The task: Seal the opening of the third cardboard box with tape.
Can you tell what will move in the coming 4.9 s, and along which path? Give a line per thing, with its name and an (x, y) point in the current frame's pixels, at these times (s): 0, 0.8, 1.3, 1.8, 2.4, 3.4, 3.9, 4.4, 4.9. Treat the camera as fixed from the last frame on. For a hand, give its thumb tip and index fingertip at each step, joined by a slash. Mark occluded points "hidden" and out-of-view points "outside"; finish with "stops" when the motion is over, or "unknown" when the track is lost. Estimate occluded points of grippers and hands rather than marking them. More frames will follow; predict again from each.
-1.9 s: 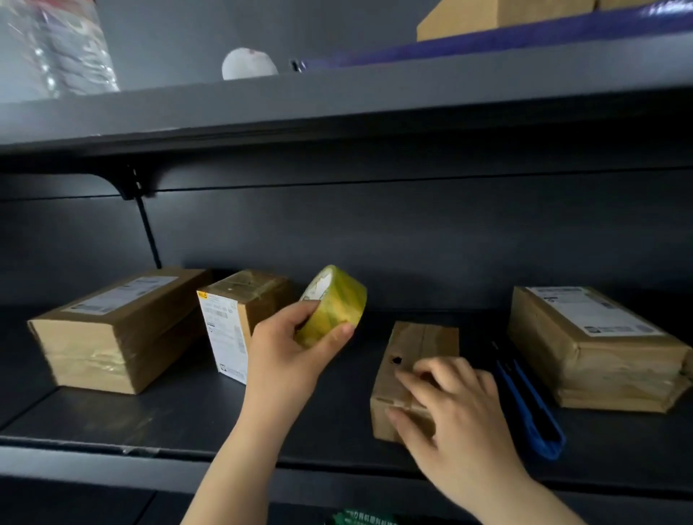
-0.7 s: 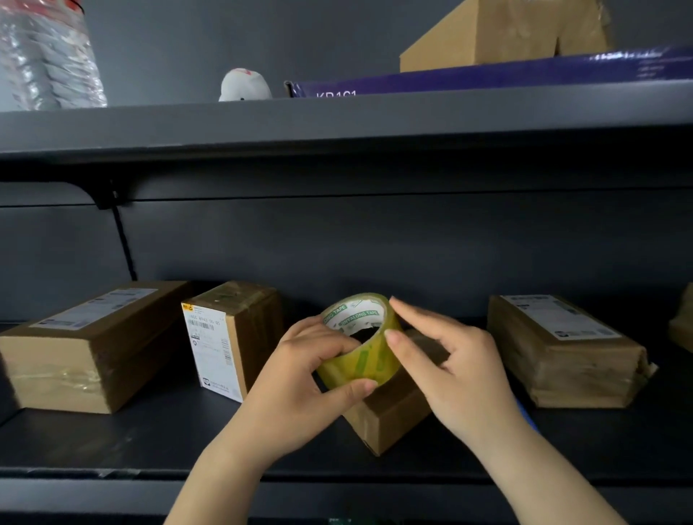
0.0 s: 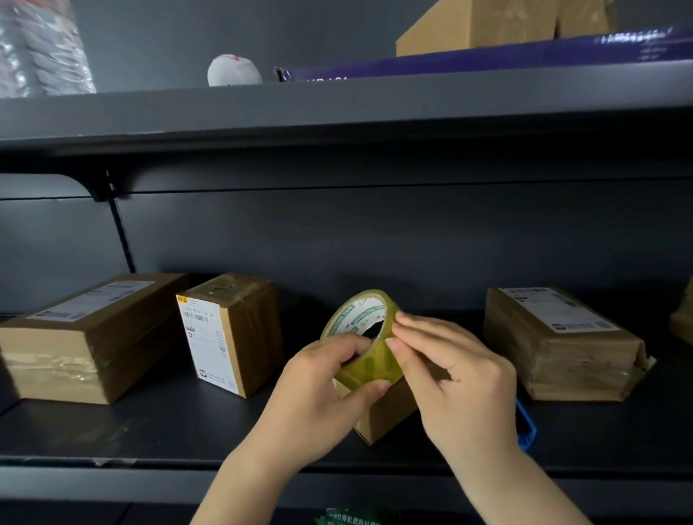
yellowish tape roll: (363, 340) (367, 335) (355, 339) (334, 338) (330, 345) (353, 328) (358, 325) (361, 337) (361, 337)
left hand: (393, 384)/(393, 368) (398, 384)/(397, 367) (382, 387)/(377, 371) (362, 385)/(360, 371) (356, 391)/(357, 374) (376, 378)/(380, 356) (382, 374)/(383, 357) (384, 387)/(380, 375) (386, 388)/(384, 373)
right hand: (393, 339)/(392, 316) (414, 322)/(410, 320) (399, 329)/(394, 315) (370, 324)/(367, 329) (364, 325)/(361, 328) (388, 317)/(388, 303) (398, 315)/(393, 297) (398, 321)/(394, 319) (400, 322)/(399, 297)

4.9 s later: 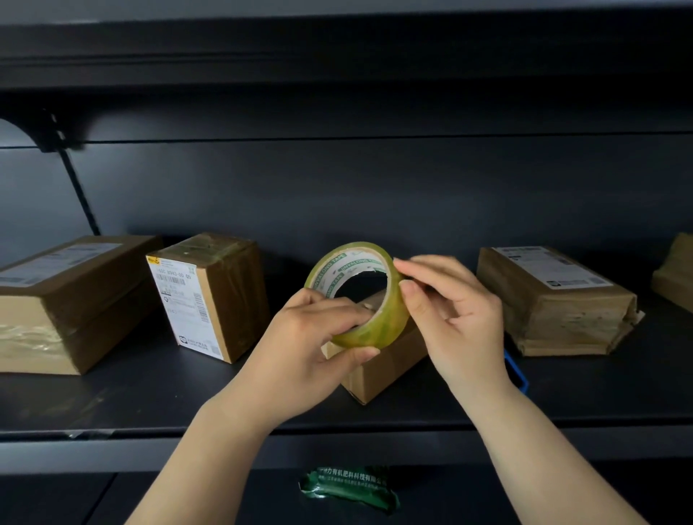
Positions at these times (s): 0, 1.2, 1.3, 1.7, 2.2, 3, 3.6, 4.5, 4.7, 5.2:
yellowish tape roll: (356, 296) (347, 298) (351, 297) (348, 292) (321, 276) (283, 340) (254, 360) (270, 377) (268, 371) (265, 365)
left hand: (384, 347)/(380, 332) (366, 350)/(365, 334) (371, 352)/(370, 335) (372, 340)/(365, 327) (362, 307)/(306, 315) (323, 285)/(292, 316) (293, 307)/(268, 334) (312, 311)/(290, 350) (307, 312)/(287, 345) (300, 317)/(281, 335)
right hand: (399, 278)/(398, 251) (413, 281)/(400, 250) (395, 286)/(392, 250) (406, 262)/(396, 267) (360, 259)/(383, 257) (406, 244)/(421, 228) (407, 277)/(424, 263) (418, 287)/(431, 270) (418, 297)/(428, 281) (424, 261)/(415, 237)

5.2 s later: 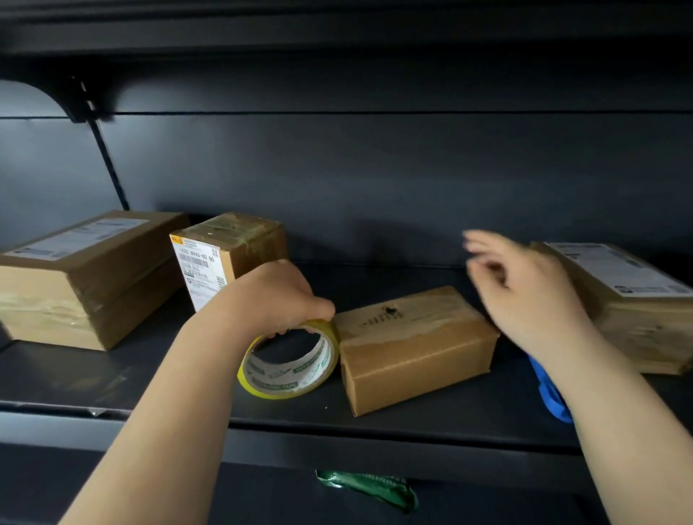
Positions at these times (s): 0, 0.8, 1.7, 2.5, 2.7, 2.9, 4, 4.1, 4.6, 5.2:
yellowish tape roll: (288, 357) (292, 357) (294, 357) (270, 323) (317, 310) (321, 308) (281, 354) (288, 349) (297, 310) (316, 315)
small flat cardboard box: (417, 347) (408, 355) (411, 353) (399, 320) (413, 322) (419, 323) (428, 357) (428, 356) (429, 330) (419, 334)
left hand: (328, 309)/(307, 327) (327, 310)/(297, 322) (344, 311)/(307, 332) (340, 271)/(295, 296) (371, 272)/(336, 285) (374, 273)/(340, 287) (345, 333)/(311, 346) (344, 334)/(316, 343) (314, 264)/(294, 312) (381, 279)/(331, 290)
right hand: (470, 255)/(461, 227) (408, 318)/(409, 268) (356, 413)/(326, 307) (389, 334)/(380, 235) (415, 344)/(399, 241) (439, 350)/(402, 176) (472, 402)/(444, 303) (480, 415)/(443, 283) (390, 375)/(364, 255) (426, 354)/(402, 240)

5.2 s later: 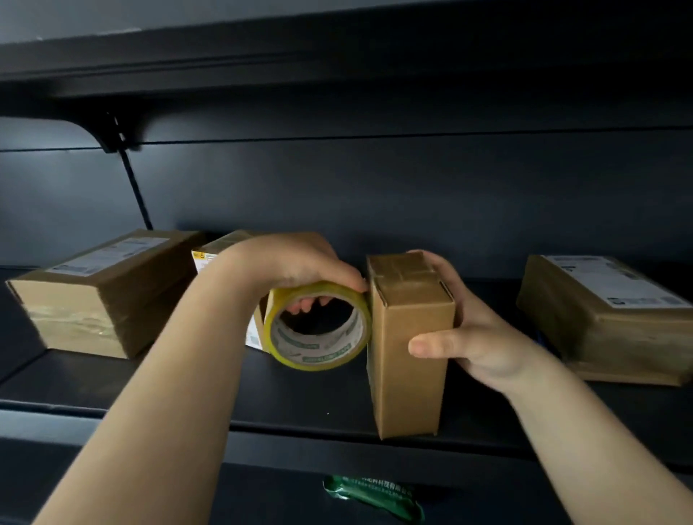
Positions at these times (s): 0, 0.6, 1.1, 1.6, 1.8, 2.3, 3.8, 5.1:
yellowish tape roll: (316, 325) (347, 295) (284, 348) (318, 364) (318, 365) (301, 365) (306, 366) (307, 365)
small flat cardboard box: (409, 342) (420, 337) (424, 340) (437, 364) (434, 365) (428, 355) (428, 333) (428, 333)
blue utility knife: (515, 370) (515, 370) (515, 370) (515, 370) (515, 370) hidden (540, 368) (541, 413)
left hand: (375, 292)/(330, 303) (349, 255)/(334, 305) (351, 311)/(296, 328) (387, 345)/(325, 343) (386, 344)/(329, 342) (354, 333)/(318, 346) (358, 335)/(391, 308) (357, 337)/(392, 310)
right hand: (414, 360)/(396, 256) (412, 354)/(378, 256) (459, 360)/(435, 256) (480, 401)/(454, 312) (449, 397)/(418, 264) (385, 400)/(363, 306) (517, 353)/(544, 342) (479, 325)/(503, 293)

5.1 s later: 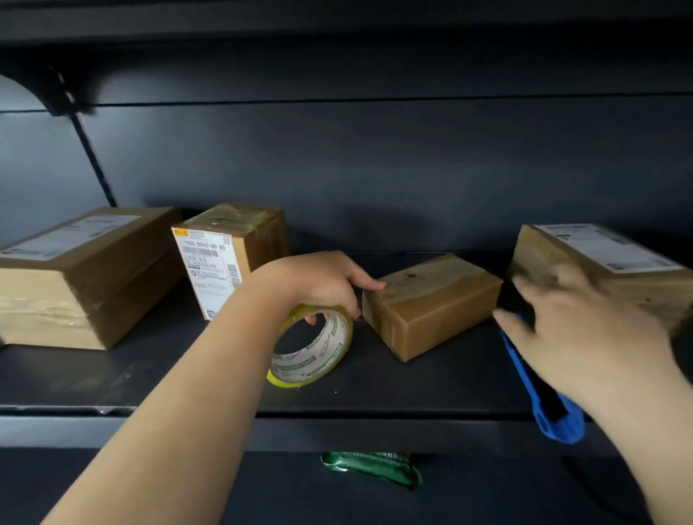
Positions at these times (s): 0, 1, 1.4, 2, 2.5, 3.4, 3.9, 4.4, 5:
yellowish tape roll: (309, 344) (291, 356) (291, 359) (293, 327) (272, 311) (274, 331) stops
small flat cardboard box: (431, 305) (427, 309) (431, 305) (429, 304) (416, 324) (426, 323) (436, 323) (432, 324) (424, 316)
upright cardboard box with yellow-cornered label: (230, 258) (230, 258) (230, 258) (210, 257) (220, 261) stops
left hand: (358, 312)/(391, 283) (350, 319)/(365, 277) (348, 328)/(357, 294) (314, 263)/(325, 258) (324, 284)/(328, 275) (396, 305)/(398, 273) (381, 286)/(369, 232) (404, 306)/(405, 278) (397, 318)/(384, 288)
right hand: (487, 294)/(506, 261) (356, 298)/(358, 269) (358, 305)/(358, 285) (343, 280)/(365, 244) (394, 315)/(389, 271) (447, 287)/(427, 267) (468, 270)/(489, 223) (448, 297)/(441, 272) (472, 277)/(476, 264)

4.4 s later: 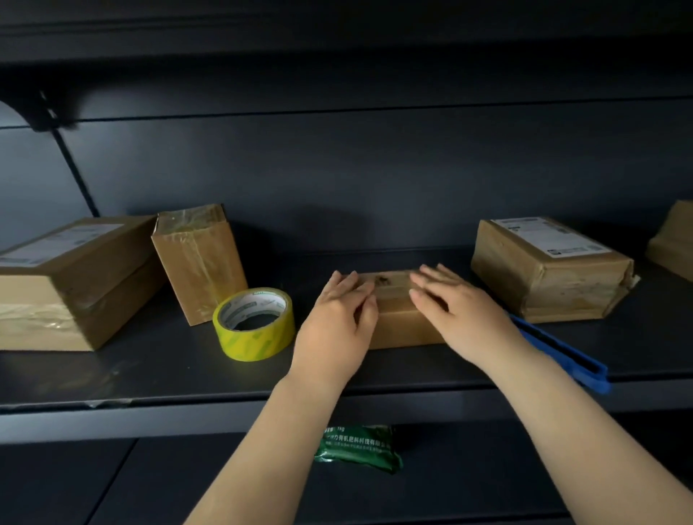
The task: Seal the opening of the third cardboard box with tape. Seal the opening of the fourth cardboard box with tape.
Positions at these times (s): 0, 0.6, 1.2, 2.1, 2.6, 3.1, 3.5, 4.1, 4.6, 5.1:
yellowish tape roll: (253, 324) (253, 324) (241, 317) (414, 297) (442, 307) stops
small flat cardboard box: (397, 310) (390, 304) (375, 297) (307, 292) stops
worn cardboard box with white label and loose flap: (553, 268) (553, 268) (553, 268) (553, 268) (553, 268) (569, 265) (588, 280) (583, 282) (596, 283) (560, 287)
blue utility knife: (557, 351) (557, 351) (557, 351) (611, 311) outside outside stops
left hand: (371, 294)/(373, 271) (364, 305)/(352, 280) (263, 363)/(266, 332) (419, 344)/(423, 316) (477, 313)/(453, 287) (551, 255)/(545, 239) (597, 248)/(587, 233) (621, 265)/(617, 246) (621, 266)/(604, 258) (617, 256)/(592, 255)
right hand: (410, 285)/(406, 264) (431, 266)/(436, 256) (331, 331)/(333, 296) (594, 325)/(568, 280) (689, 302)/(671, 287) (644, 262)/(627, 248) (618, 288)/(597, 244) (621, 287)/(591, 256) (649, 242)/(587, 237) (579, 210)/(545, 227)

